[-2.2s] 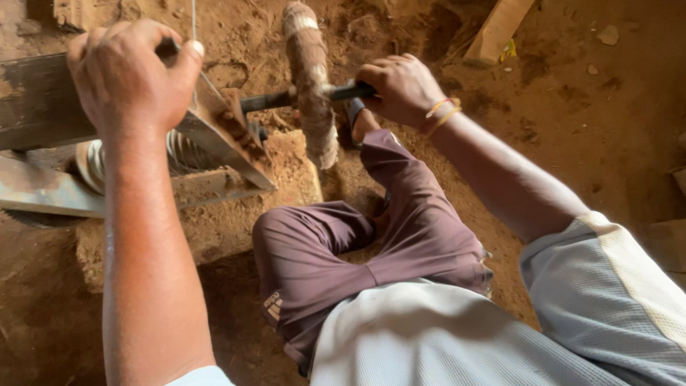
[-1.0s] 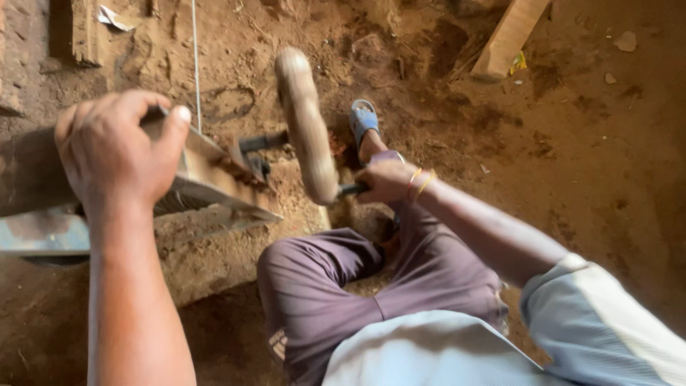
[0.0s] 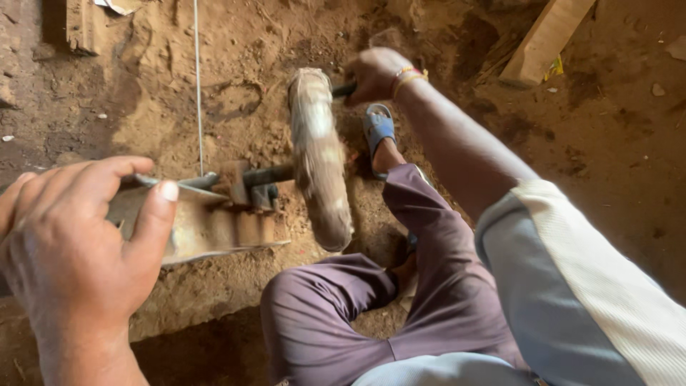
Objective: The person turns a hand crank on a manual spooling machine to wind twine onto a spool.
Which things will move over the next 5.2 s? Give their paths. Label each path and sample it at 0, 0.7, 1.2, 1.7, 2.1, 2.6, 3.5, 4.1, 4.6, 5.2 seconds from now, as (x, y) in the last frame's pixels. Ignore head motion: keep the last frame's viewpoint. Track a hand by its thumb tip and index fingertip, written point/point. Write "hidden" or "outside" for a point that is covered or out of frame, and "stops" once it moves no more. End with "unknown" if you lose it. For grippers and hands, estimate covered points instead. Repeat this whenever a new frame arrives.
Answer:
cloth-wrapped crank wheel with dark handle: (319, 159) (312, 144) (318, 146) (314, 150) (322, 143) (317, 138) (323, 150) (320, 142) (318, 154) (313, 146)
left hand: (164, 184)/(138, 182) (166, 136)/(151, 140) (160, 144)/(145, 145) (148, 189)/(132, 183) (166, 159)/(148, 163) (168, 118)/(151, 123) (170, 168)/(141, 167) (171, 136)/(149, 135) (182, 127)/(156, 125) (163, 140)/(144, 150)
right hand: (345, 105)/(353, 89) (368, 213)/(375, 198) (350, 167)/(378, 142) (327, 45)/(356, 40) (347, 136)/(360, 142) (365, 207)/(384, 189) (344, 91)/(358, 75) (368, 221)/(375, 210) (372, 173)/(378, 166) (351, 99)/(366, 81)

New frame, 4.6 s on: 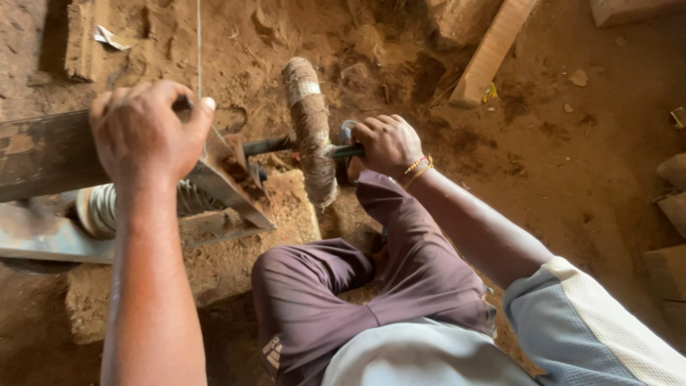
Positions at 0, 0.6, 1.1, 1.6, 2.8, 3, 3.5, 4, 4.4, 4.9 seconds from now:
cloth-wrapped crank wheel with dark handle: (310, 132) (304, 130) (309, 156) (301, 131) (301, 147) (298, 132) (310, 135) (302, 140) (307, 152) (308, 120)
left hand: (206, 99)/(183, 100) (192, 107)/(174, 116) (197, 129)/(171, 128) (190, 103)/(171, 105) (182, 118)/(163, 123) (176, 101)/(164, 110) (202, 105)/(183, 107) (188, 122)/(163, 125) (191, 122)/(167, 123) (191, 93)/(176, 95)
right hand: (355, 146)/(359, 139) (334, 92)/(346, 76) (325, 123)/(338, 112) (349, 199)/(355, 186) (328, 158)/(332, 150) (335, 188)/(345, 182) (346, 145)/(355, 135) (317, 81)/(328, 66) (332, 174)/(336, 165) (338, 165)/(363, 153)

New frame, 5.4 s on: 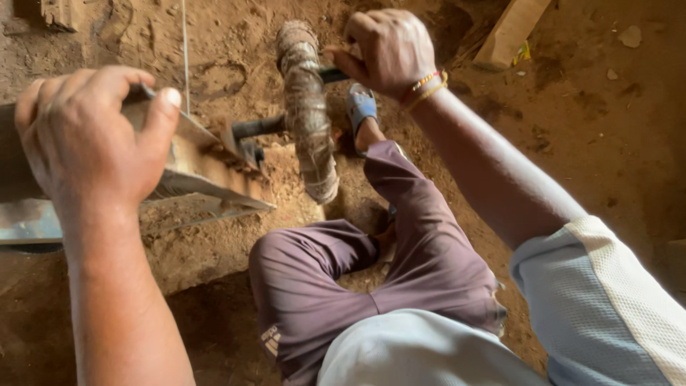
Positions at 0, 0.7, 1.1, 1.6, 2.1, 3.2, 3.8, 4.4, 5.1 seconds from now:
cloth-wrapped crank wheel with dark handle: (308, 112) (298, 118) (301, 103) (308, 109) (315, 126) (307, 110) (312, 124) (309, 104) (319, 116)
left hand: (156, 101)/(141, 102) (148, 105)/(127, 113) (147, 75)/(137, 77) (157, 95)/(144, 101) (165, 116)/(139, 119) (156, 93)/(142, 101) (164, 106)/(141, 115) (161, 73)/(145, 77) (165, 115)/(136, 110)
right hand: (332, 52)/(366, 48) (331, 114)/(346, 122) (344, 175)/(368, 163) (331, 52)/(363, 33) (329, 69)/(347, 71) (331, 38)/(343, 32) (341, 161)/(348, 148) (347, 131)/(366, 116) (339, 101)/(345, 85)

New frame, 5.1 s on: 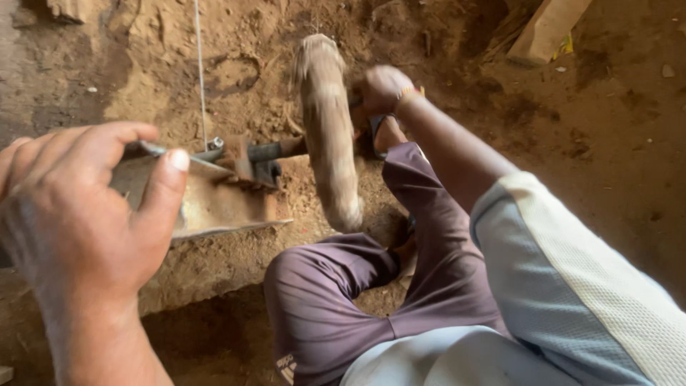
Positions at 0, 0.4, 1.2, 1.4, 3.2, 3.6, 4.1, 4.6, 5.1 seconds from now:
cloth-wrapped crank wheel with dark handle: (329, 133) (309, 126) (307, 128) (302, 134) (296, 127) (296, 118) (314, 125) (311, 126) (309, 128)
left hand: (170, 162)/(141, 154) (164, 115)/(150, 116) (147, 130)/(131, 125) (146, 153)/(130, 146) (129, 155)/(109, 144) (124, 136)/(113, 136) (126, 110)/(122, 107) (133, 154)/(120, 151) (138, 134)/(126, 139)
right hand: (350, 119)/(356, 101) (362, 205)/(367, 197) (336, 117)/(365, 94) (321, 64)/(344, 39) (329, 66)/(338, 46) (347, 170)/(358, 163) (370, 165)/(382, 151) unknown

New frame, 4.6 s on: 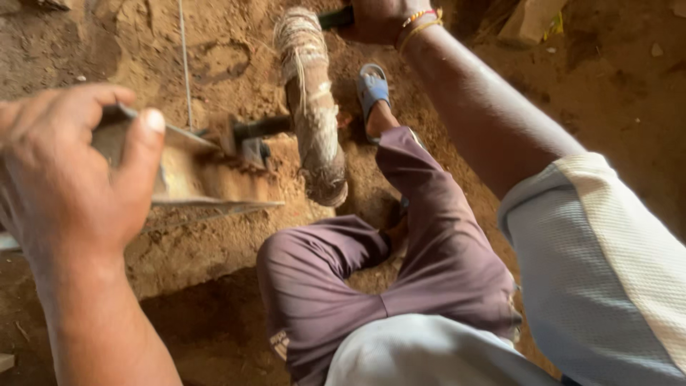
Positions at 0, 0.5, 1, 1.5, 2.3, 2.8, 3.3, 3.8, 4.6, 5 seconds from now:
cloth-wrapped crank wheel with dark handle: (314, 110) (311, 112) (313, 104) (303, 105) (305, 91) (309, 113) (322, 120) (310, 92) (321, 124) (318, 113)
left hand: (133, 132)/(121, 130) (138, 113)/(126, 118) (142, 81)/(132, 85) (135, 126)/(112, 112) (127, 85)/(122, 79) (148, 105)/(134, 113) (157, 113)/(130, 114) (145, 69)/(132, 72) (157, 107)/(133, 104) (170, 97)/(149, 94)

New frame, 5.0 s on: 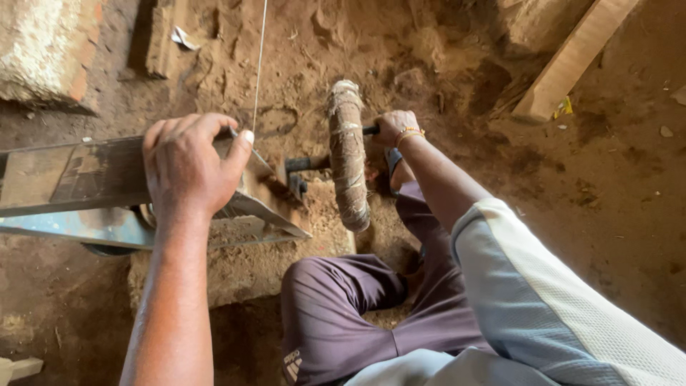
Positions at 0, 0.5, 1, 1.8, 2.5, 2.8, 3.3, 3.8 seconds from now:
cloth-wrapped crank wheel with dark handle: (348, 155) (345, 164) (335, 163) (344, 152) (352, 154) (342, 152) (344, 162) (335, 131)
left hand: (244, 132)/(229, 130) (239, 144)/(223, 143) (280, 151)/(261, 130) (359, 114)/(339, 76) (359, 114)/(349, 75) (364, 107)/(357, 69) (261, 154)/(231, 137) (246, 116)/(221, 100)
right hand: (374, 138)/(379, 131) (364, 149)/(382, 143) (364, 153)/(378, 148) (378, 211)/(381, 205) (374, 151)/(394, 152) (375, 102)/(385, 93) (364, 91)/(382, 104) (364, 194)/(383, 199)

